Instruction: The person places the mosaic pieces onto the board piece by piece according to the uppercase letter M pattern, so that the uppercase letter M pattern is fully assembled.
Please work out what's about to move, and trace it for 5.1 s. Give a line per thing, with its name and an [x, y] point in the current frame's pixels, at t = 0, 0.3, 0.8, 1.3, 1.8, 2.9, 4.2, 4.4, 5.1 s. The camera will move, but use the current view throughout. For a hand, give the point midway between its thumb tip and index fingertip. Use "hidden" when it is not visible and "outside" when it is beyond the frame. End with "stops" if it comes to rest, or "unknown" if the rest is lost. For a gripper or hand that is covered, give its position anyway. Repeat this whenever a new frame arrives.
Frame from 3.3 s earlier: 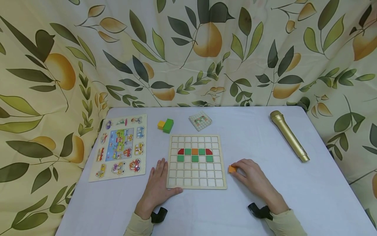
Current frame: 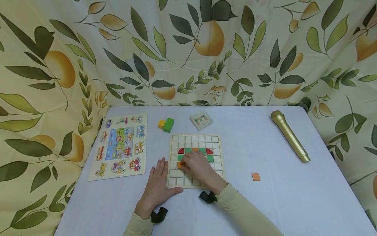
orange square mosaic tile: [256, 177] [256, 177] [256, 177] [256, 177] [256, 177] [256, 177] [256, 177] [256, 177] [234, 171]
right hand: [187, 166] [187, 166] [188, 167] [195, 171] [214, 174] [259, 177] [262, 178] [261, 178] [240, 172]

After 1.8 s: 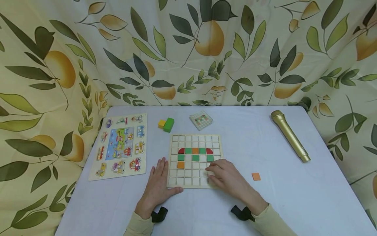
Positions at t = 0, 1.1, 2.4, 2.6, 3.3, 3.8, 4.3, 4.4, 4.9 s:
orange square mosaic tile: [256, 176] [256, 176] [256, 177] [256, 176] [234, 171] [218, 169] [212, 166] stops
right hand: [214, 174] [259, 177] [262, 178] [261, 178] [240, 171] [223, 169] [217, 167] stops

